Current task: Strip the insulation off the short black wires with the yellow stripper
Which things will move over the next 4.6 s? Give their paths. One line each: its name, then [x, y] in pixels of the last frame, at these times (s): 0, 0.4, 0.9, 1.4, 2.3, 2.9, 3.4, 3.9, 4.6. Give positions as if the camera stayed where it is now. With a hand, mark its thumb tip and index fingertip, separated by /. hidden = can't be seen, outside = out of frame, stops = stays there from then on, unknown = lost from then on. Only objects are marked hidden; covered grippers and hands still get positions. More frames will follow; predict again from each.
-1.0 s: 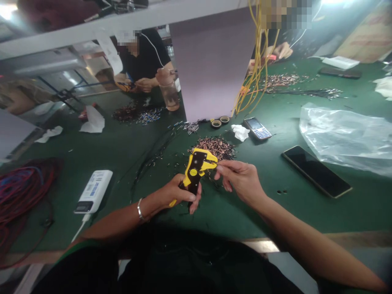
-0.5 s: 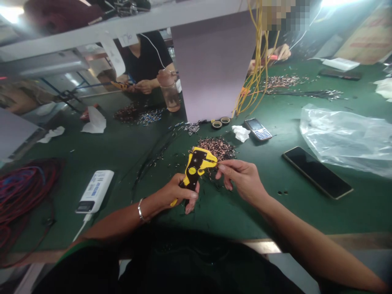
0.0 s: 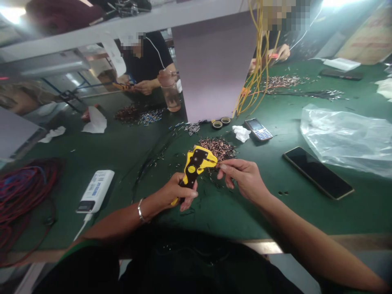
yellow and black wire stripper: [192, 170] [182, 161] [183, 158] [186, 159] [187, 164] [186, 163] [193, 170] [197, 174] [198, 177]
short black wire: [217, 166] [216, 166] [205, 183] [204, 185] [216, 165] [218, 162] [218, 171] [215, 177] [213, 180]
left hand: [198, 196]/[192, 194] [191, 185]/[192, 179] [194, 180]/[193, 172] [193, 182]/[193, 175] [185, 191]/[196, 180] [181, 193]/[197, 181] [189, 200]/[204, 185] [197, 203]/[207, 187] [204, 199]/[204, 193]
right hand: [220, 166]/[217, 167] [219, 167]/[217, 169] [205, 186]/[204, 187] [205, 188]/[203, 189] [217, 166]/[214, 165] [220, 165]/[220, 166] [222, 176]/[214, 176] [219, 181]/[214, 186] [216, 185]/[215, 197]

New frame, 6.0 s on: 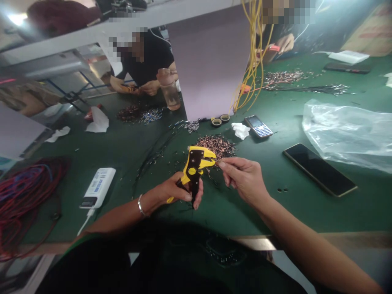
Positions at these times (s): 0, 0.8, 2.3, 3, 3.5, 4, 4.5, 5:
yellow and black wire stripper: [192, 171] [191, 172] [183, 158] [184, 160] [184, 160] [183, 158] [186, 162] [190, 167]
short black wire: [216, 162] [216, 163] [211, 168] [204, 179] [205, 181] [208, 177] [214, 169] [215, 168]
left hand: [192, 201]/[203, 190] [195, 200]/[199, 193] [193, 181]/[194, 173] [194, 181]/[193, 174] [193, 183]/[192, 175] [190, 182]/[191, 173] [188, 189]/[196, 177] [192, 195]/[200, 182]
right hand: [220, 164]/[218, 167] [219, 164]/[218, 167] [214, 171]/[211, 173] [205, 182]/[204, 186] [206, 183]/[207, 186] [208, 180]/[210, 182] [216, 172]/[216, 171] [218, 171]/[217, 173]

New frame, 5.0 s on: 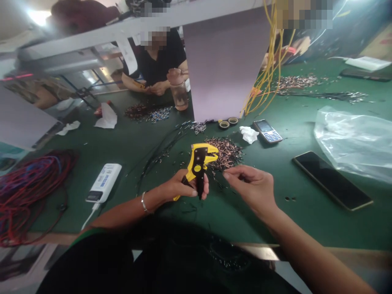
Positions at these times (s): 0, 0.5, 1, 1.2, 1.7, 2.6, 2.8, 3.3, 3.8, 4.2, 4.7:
yellow and black wire stripper: [197, 168] [201, 174] [202, 176] [202, 176] [202, 176] [199, 172] [200, 174] stops
short black wire: [223, 171] [217, 178] [216, 179] [215, 179] [214, 178] [224, 164] [225, 165] [224, 167] stops
left hand: [198, 197]/[206, 185] [203, 199]/[209, 190] [206, 198]/[207, 194] [208, 198]/[206, 195] [210, 197]/[202, 194] [199, 201]/[208, 192] [199, 203]/[210, 193] [200, 205]/[209, 196] [201, 204]/[207, 197] [202, 203]/[204, 198] [203, 203]/[203, 198]
right hand: [226, 175]/[225, 177] [222, 180]/[217, 186] [221, 182]/[216, 191] [222, 182]/[216, 191] [220, 180]/[214, 187] [229, 168]/[226, 167] [228, 168]/[226, 167] [228, 171]/[223, 170] stops

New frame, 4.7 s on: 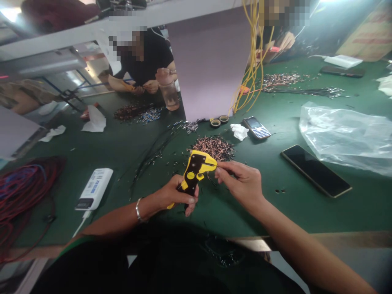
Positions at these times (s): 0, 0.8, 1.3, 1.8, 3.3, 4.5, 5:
yellow and black wire stripper: [190, 176] [190, 175] [190, 172] [188, 164] [196, 173] [199, 176] [199, 176]
short black wire: [216, 167] [217, 166] [216, 165] [215, 167] [210, 172] stops
left hand: [196, 203]/[197, 197] [196, 202]/[196, 197] [194, 198]/[192, 194] [191, 190]/[196, 182] [194, 202]/[204, 188] [198, 206]/[203, 192] [197, 202]/[203, 190]
right hand: [220, 168]/[213, 168] [220, 169]/[216, 167] [220, 167]/[214, 169] [217, 169]/[212, 172] [216, 173]/[210, 178] [215, 175]/[211, 184] [216, 174]/[212, 183]

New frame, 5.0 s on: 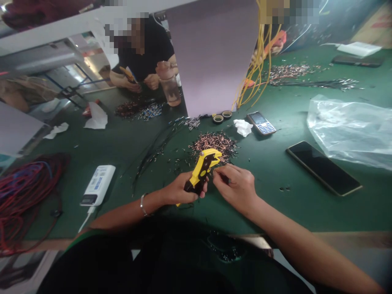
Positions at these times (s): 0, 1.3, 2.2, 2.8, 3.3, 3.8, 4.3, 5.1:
yellow and black wire stripper: [201, 173] [203, 176] [203, 173] [200, 172] [202, 170] [194, 162] [189, 158] [180, 154]
left hand: [199, 200]/[205, 187] [199, 198]/[202, 190] [202, 197]/[203, 185] [201, 195]/[203, 184] [200, 193]/[201, 183] [191, 188]/[202, 177] [186, 184]/[199, 173] [182, 183]/[194, 167]
right hand: [218, 171]/[214, 180] [216, 177]/[217, 188] [211, 174]/[210, 180] [214, 173]/[213, 182] [214, 172]/[212, 179] [213, 171]/[211, 171] [213, 172]/[209, 173] [211, 175]/[208, 179]

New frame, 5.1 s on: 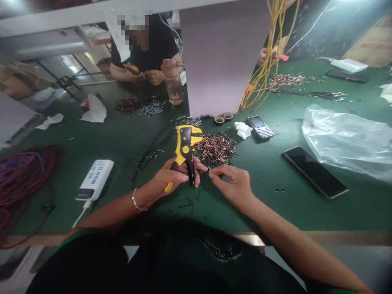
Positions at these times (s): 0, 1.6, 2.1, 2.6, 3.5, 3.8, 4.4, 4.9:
yellow and black wire stripper: [186, 151] [196, 173] [201, 185] [199, 183] [200, 180] stops
short black wire: [209, 170] [193, 128] hidden hidden hidden hidden hidden hidden
thin black wire: hidden hidden hidden hidden hidden hidden [159, 138] [174, 131]
left hand: [186, 180]/[198, 165] [197, 196]/[204, 187] [201, 210]/[205, 202] [200, 207]/[204, 200] [199, 206]/[204, 200] [199, 206]/[205, 200] [200, 206]/[209, 196] [199, 206]/[206, 196]
right hand: [213, 173]/[210, 178] [196, 132]/[194, 134] [168, 140]/[166, 140] [164, 139]/[166, 141] [180, 135]/[180, 136] [182, 133]/[183, 135] [173, 131]/[174, 132] [188, 121]/[189, 123]

